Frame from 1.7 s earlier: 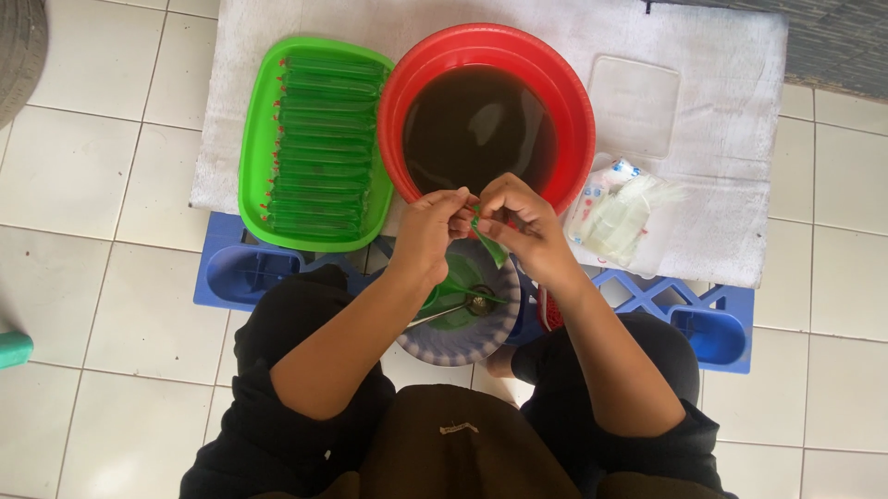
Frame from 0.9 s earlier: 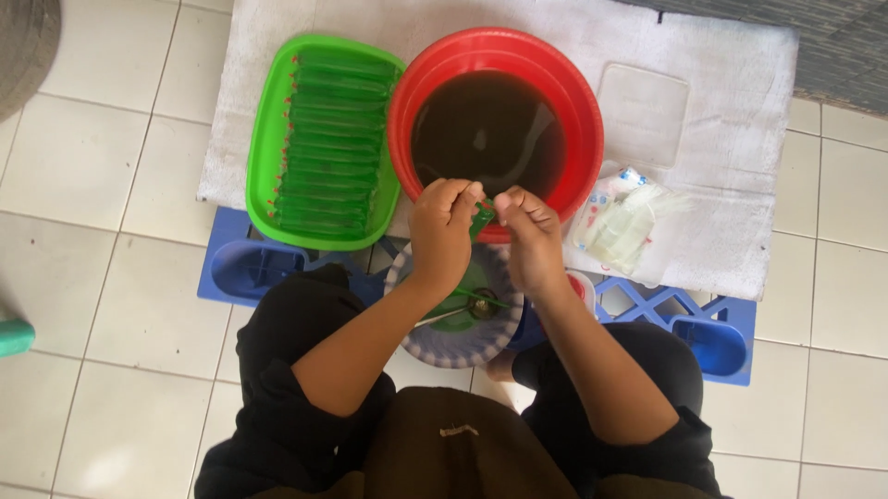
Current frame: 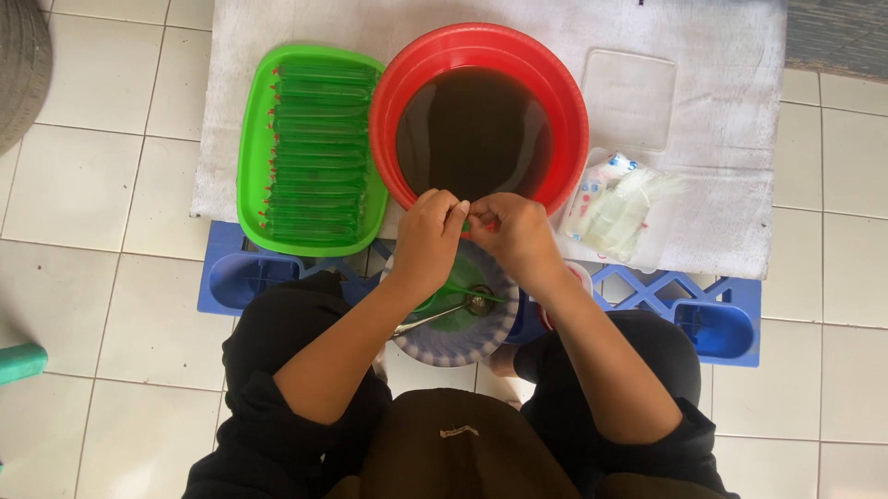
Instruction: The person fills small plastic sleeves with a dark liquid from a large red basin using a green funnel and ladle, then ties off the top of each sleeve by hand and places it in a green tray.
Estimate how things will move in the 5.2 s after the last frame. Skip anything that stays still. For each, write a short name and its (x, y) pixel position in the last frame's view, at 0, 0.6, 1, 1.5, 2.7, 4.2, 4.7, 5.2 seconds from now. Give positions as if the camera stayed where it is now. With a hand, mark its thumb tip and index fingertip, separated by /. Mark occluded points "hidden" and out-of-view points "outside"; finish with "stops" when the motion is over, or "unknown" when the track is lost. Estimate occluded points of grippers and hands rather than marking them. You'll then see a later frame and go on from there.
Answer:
filled green plastic sleeve: (465, 222) (451, 222) (453, 223) (456, 222) (449, 209) (319, 157) (318, 154) hidden
left hand: (463, 199)/(456, 223) (452, 211)/(455, 213) (454, 210)/(456, 210) (461, 211)/(462, 211) (465, 200)/(461, 182) (311, 159)/(306, 159) (331, 176)/(309, 151) (369, 158)/(311, 140)
right hand: (468, 219)/(472, 211) (462, 216)/(459, 214) (464, 218)/(461, 214) (472, 219)/(469, 217) (467, 195)/(467, 195) (494, 184)/(504, 167) (519, 170)/(526, 162) (589, 158)/(597, 151)

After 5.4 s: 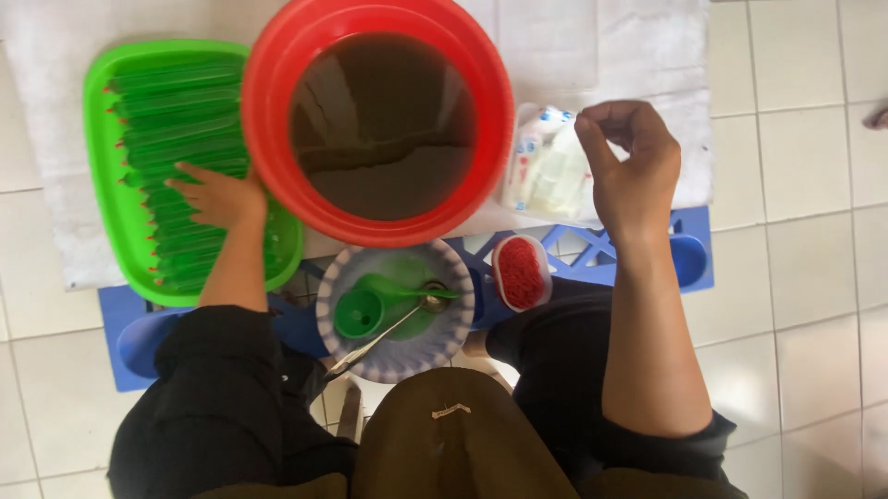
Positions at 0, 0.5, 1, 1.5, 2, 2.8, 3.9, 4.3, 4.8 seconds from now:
clear plastic sleeve: hidden hidden hidden (551, 156) (418, 231) (275, 184) (347, 189) (367, 199) (375, 214)
green funnel: (358, 313) (358, 313) (358, 313) (358, 313) (358, 313) (358, 313) (406, 305) (425, 154) (390, 188)
left hand: (258, 165)/(179, 169) (301, 141)/(277, 119) (428, 281)/(422, 266) (429, 271)/(424, 257) (396, 219)/(410, 226) (280, 191)/(292, 184) (351, 209)/(342, 209) (363, 221)/(356, 220) (387, 222)/(381, 204)
right hand: (583, 124)/(587, 119) (562, 165)/(559, 158) (519, 151)/(527, 147) (542, 143)/(548, 140) (430, 262)/(438, 246) (560, 173)/(574, 162) (424, 289)/(415, 283) (458, 180)/(466, 167) (416, 219)/(410, 211)

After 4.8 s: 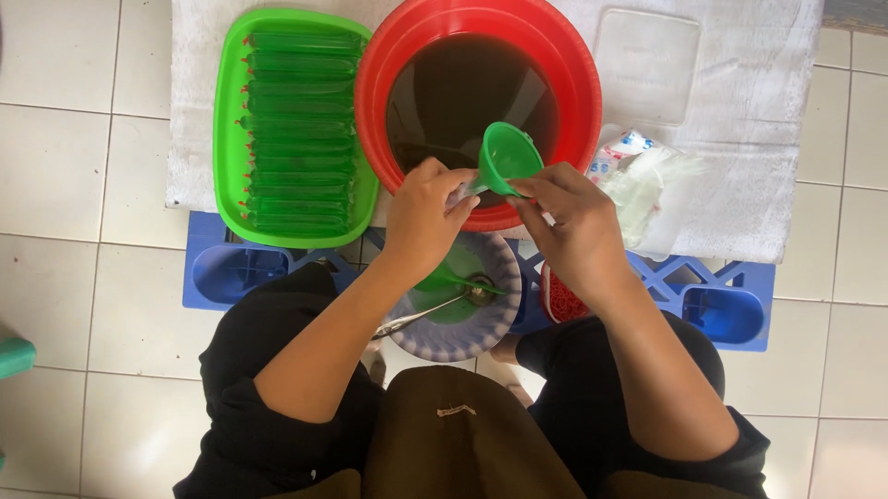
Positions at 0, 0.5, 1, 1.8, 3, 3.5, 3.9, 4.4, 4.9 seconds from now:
clear plastic sleeve: (466, 190) (465, 199) (447, 161) (411, 136) (367, 117) (369, 121) (360, 120) (366, 122) (430, 150)
green funnel: (506, 158) (501, 173) (464, 119) (403, 74) (323, 25) (333, 37) (326, 47) (337, 56) (469, 116)
green plastic ladle: (444, 279) (444, 279) (439, 277) (466, 187) (528, 114) (460, 173) (444, 171) (465, 120) (562, 65)
left hand: (475, 199)/(473, 181) (489, 200)/(479, 188) (476, 158)/(470, 150) (439, 125)/(438, 106) (392, 105)/(391, 94) (397, 106)/(393, 89) (385, 106)/(379, 94) (389, 108)/(382, 104) (465, 147)/(450, 133)
right hand: (513, 196)/(511, 187) (498, 194)/(507, 178) (481, 281)/(481, 287) (500, 198)/(494, 190) (550, 131)/(553, 132) (487, 183)/(495, 181) (475, 179)/(485, 184) (510, 138)/(521, 148) (620, 107)/(629, 130)

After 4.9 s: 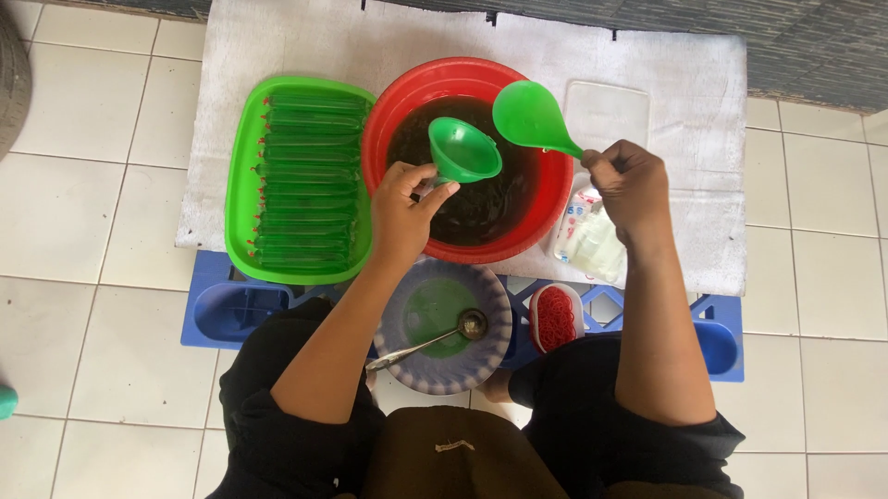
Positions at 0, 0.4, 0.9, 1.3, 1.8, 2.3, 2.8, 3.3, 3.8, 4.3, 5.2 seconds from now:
green funnel: (463, 151) (477, 164) (460, 161) (437, 147) (416, 127) (397, 120) (402, 121) (459, 145) (469, 158) (465, 155) (427, 122)
green plastic ladle: (534, 121) (509, 143) (487, 150) (466, 153) (489, 190) (442, 221) (460, 162) (533, 104) (516, 125) (505, 141) (508, 175)
left hand: (457, 185)/(444, 174) (471, 190)/(460, 181) (462, 183)/(461, 169) (438, 174)/(437, 162) (419, 161)/(413, 136) (399, 158)/(389, 126) (406, 161)/(398, 132) (458, 177)/(462, 157) (468, 180)/(475, 167) (463, 176)/(471, 160) (422, 156)/(426, 140)
right hand: (583, 154)/(592, 173) (566, 169)/(579, 185) (543, 185)/(564, 190) (523, 186)/(539, 182) (508, 203)/(520, 200) (469, 227)/(477, 231) (495, 177)/(501, 187) (591, 133)/(597, 157) (578, 156)/(586, 169) (560, 175)/(578, 170) (513, 195)/(524, 191)

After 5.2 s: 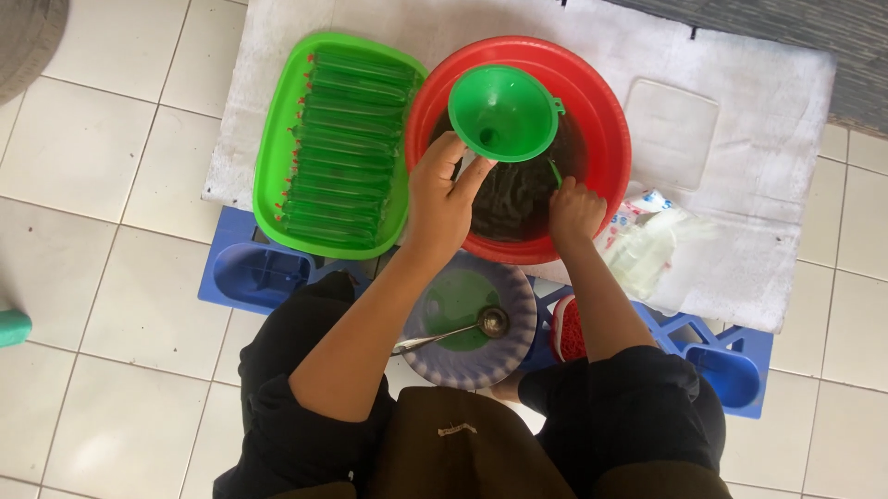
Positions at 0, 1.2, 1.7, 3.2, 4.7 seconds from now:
green funnel: (502, 114) (501, 107) (532, 133) (542, 163) (479, 112)
green plastic ladle: (554, 172) (489, 185) (596, 131) (610, 138) (477, 203)
left hand: (490, 150)/(496, 133) (488, 150)/(492, 129) (518, 171)/(524, 152) (536, 188)/(541, 182) (467, 153)/(471, 130)
right hand: (556, 193)/(568, 191) (506, 192)/(515, 205) (631, 165)/(638, 186) (666, 183)/(682, 203) (509, 214)/(513, 221)

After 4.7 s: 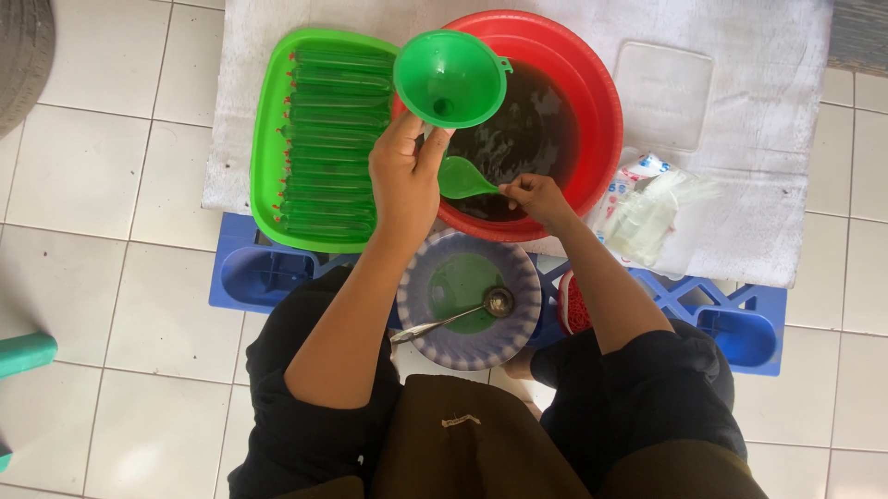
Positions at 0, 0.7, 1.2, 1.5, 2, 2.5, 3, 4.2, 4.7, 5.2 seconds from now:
clear plastic sleeve: hidden (477, 165) (502, 170) (502, 172) (502, 171) (492, 167) (474, 159) (497, 171) stops
green funnel: (450, 80) (492, 99) (508, 115) (505, 116) (505, 116) (501, 103) (484, 93) (510, 110) stops
green plastic ladle: (468, 180) (588, 71) (585, 76) (575, 84) (578, 83) (609, 59) (494, 179) (612, 66) (580, 85) (587, 85)
left hand: (442, 124)/(443, 100) (488, 140)/(491, 141) (505, 148)/(512, 136) (506, 148)/(512, 138) (504, 147)/(511, 138) (496, 141)/(501, 135) (476, 131)/(482, 110) (503, 146)/(508, 134) stops
right hand: (500, 188)/(506, 195) (645, 100)/(645, 122) (655, 107)/(659, 129) (643, 113)/(651, 134) (643, 116)/(648, 124) (627, 98)/(648, 99) (515, 183)/(526, 187) (682, 93)/(681, 122) (649, 113)/(656, 134) (642, 122)/(652, 124)

